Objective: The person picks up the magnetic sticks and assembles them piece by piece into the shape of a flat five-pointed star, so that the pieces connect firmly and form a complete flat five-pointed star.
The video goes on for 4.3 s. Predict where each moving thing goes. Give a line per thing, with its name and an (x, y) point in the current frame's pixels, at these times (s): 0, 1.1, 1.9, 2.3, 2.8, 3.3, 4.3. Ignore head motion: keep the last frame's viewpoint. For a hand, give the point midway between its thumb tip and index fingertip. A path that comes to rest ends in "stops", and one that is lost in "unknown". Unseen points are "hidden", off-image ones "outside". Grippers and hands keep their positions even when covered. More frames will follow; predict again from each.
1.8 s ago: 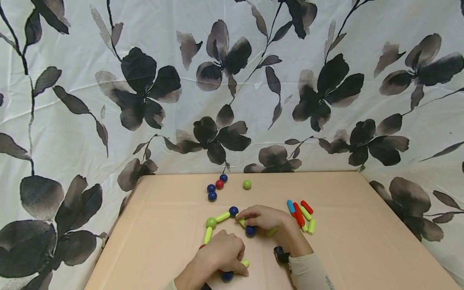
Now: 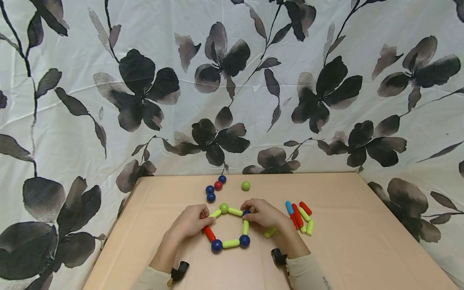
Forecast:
right hand: (240, 216) (240, 219) (240, 221) (241, 221) (242, 221) (240, 222) (268, 232)

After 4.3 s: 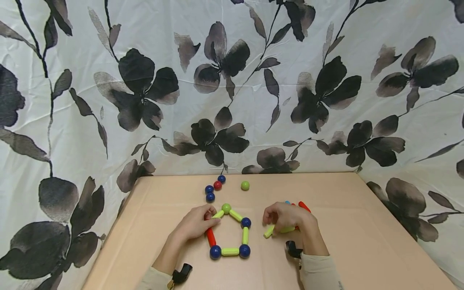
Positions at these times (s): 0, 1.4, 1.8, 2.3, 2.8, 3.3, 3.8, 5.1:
lime green magnetic stick: (270, 231) (237, 204) stops
lime green magnetic stick: (288, 230) (288, 230) (288, 230) (288, 230) (288, 230) (288, 230) (284, 230) (271, 206)
right hand: (267, 231) (233, 206) (237, 205) (239, 205) (255, 203) (280, 220) (284, 230) (266, 202)

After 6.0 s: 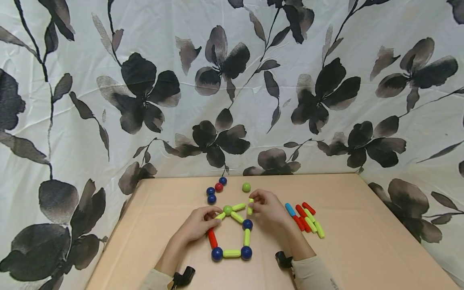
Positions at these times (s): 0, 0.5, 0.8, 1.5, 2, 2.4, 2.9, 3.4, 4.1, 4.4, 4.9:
magnetic stick-and-ball pentagon frame: (230, 234) (230, 234) (230, 234) (230, 234) (230, 234) (230, 234) (230, 234) (230, 233) (228, 234) (241, 234) (249, 234)
lime green magnetic ball: (246, 188) (246, 188) (246, 188) (246, 188) (246, 188) (249, 194) (248, 201) (248, 202) (248, 203) (242, 198) (235, 199)
left hand: (220, 218) (220, 218) (220, 218) (220, 218) (220, 218) (220, 218) (220, 218) (220, 218) (219, 218) (226, 225) (232, 239)
right hand: (248, 203) (245, 210) (244, 211) (248, 202) (241, 185) (244, 193) (244, 201) (246, 202) (238, 249) (250, 238) (262, 223)

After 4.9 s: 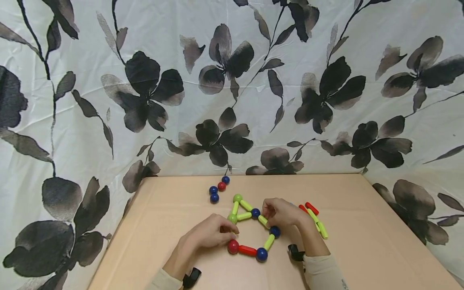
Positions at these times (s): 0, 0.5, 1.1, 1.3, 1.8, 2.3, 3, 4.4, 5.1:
magnetic stick-and-ball pentagon frame: (252, 234) (261, 237) (251, 239) stops
lime green magnetic stick: (235, 208) (234, 223) (220, 233) stops
lime green magnetic stick: (246, 205) (242, 214) (227, 220) stops
lime green magnetic ball: (238, 198) (230, 212) (213, 220) stops
light blue magnetic stick: (293, 209) (293, 209) (293, 209) (293, 209) (293, 209) (293, 209) (288, 210) (283, 182) (246, 207)
left hand: (235, 238) (247, 256) (224, 223) stops
right hand: (264, 223) (262, 220) (247, 218) (257, 209) (280, 198) (299, 201) (285, 213) (284, 179) (247, 205)

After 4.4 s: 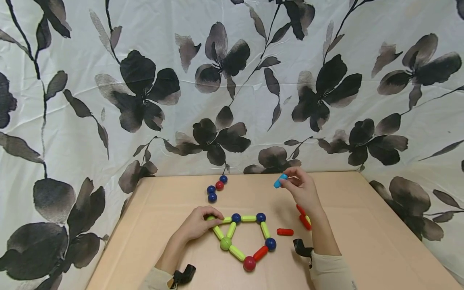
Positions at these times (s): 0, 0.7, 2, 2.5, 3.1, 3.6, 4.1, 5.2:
light blue magnetic stick: (281, 180) (244, 206) (241, 210) stops
red magnetic stick: (285, 232) (285, 232) (285, 232) (285, 232) (283, 232) (273, 212) (257, 205) (253, 207)
right hand: (282, 178) (245, 204) (239, 211) (263, 201) (277, 231) (269, 211) (252, 203) (248, 207)

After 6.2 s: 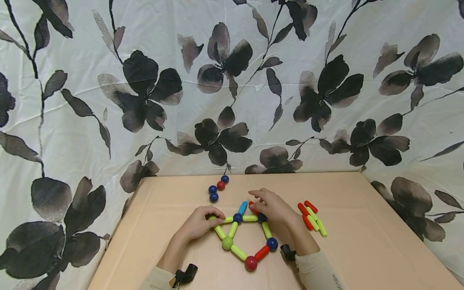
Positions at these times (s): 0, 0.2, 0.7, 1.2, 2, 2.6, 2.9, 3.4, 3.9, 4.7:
lime green magnetic stick: (220, 232) (220, 232) (220, 232) (220, 232) (220, 232) (220, 231) (220, 232) (231, 254) (231, 254) (257, 263)
lime green magnetic stick: (227, 220) (227, 220) (227, 220) (227, 220) (227, 220) (227, 219) (227, 220) (226, 240) (226, 240) (241, 258)
lime green magnetic ball: (212, 219) (212, 219) (213, 219) (213, 219) (213, 219) (213, 219) (213, 219) (217, 252) (216, 252) (246, 276)
light blue magnetic stick: (243, 208) (243, 208) (243, 208) (243, 208) (243, 208) (243, 207) (243, 208) (230, 216) (230, 217) (225, 237)
red magnetic stick: (254, 207) (254, 207) (254, 207) (254, 207) (254, 207) (255, 208) (255, 208) (238, 209) (238, 209) (225, 221)
red magnetic ball: (221, 185) (221, 185) (221, 186) (227, 190) (248, 196) (247, 199) (248, 199) (226, 206) (226, 206) (216, 223)
left hand: (222, 221) (222, 221) (222, 221) (222, 221) (222, 221) (222, 221) (222, 221) (226, 229) (231, 219) (229, 228)
right hand: (248, 201) (238, 194) (220, 187) (222, 192) (243, 200) (257, 215) (261, 225) (253, 216) (265, 226) (257, 212)

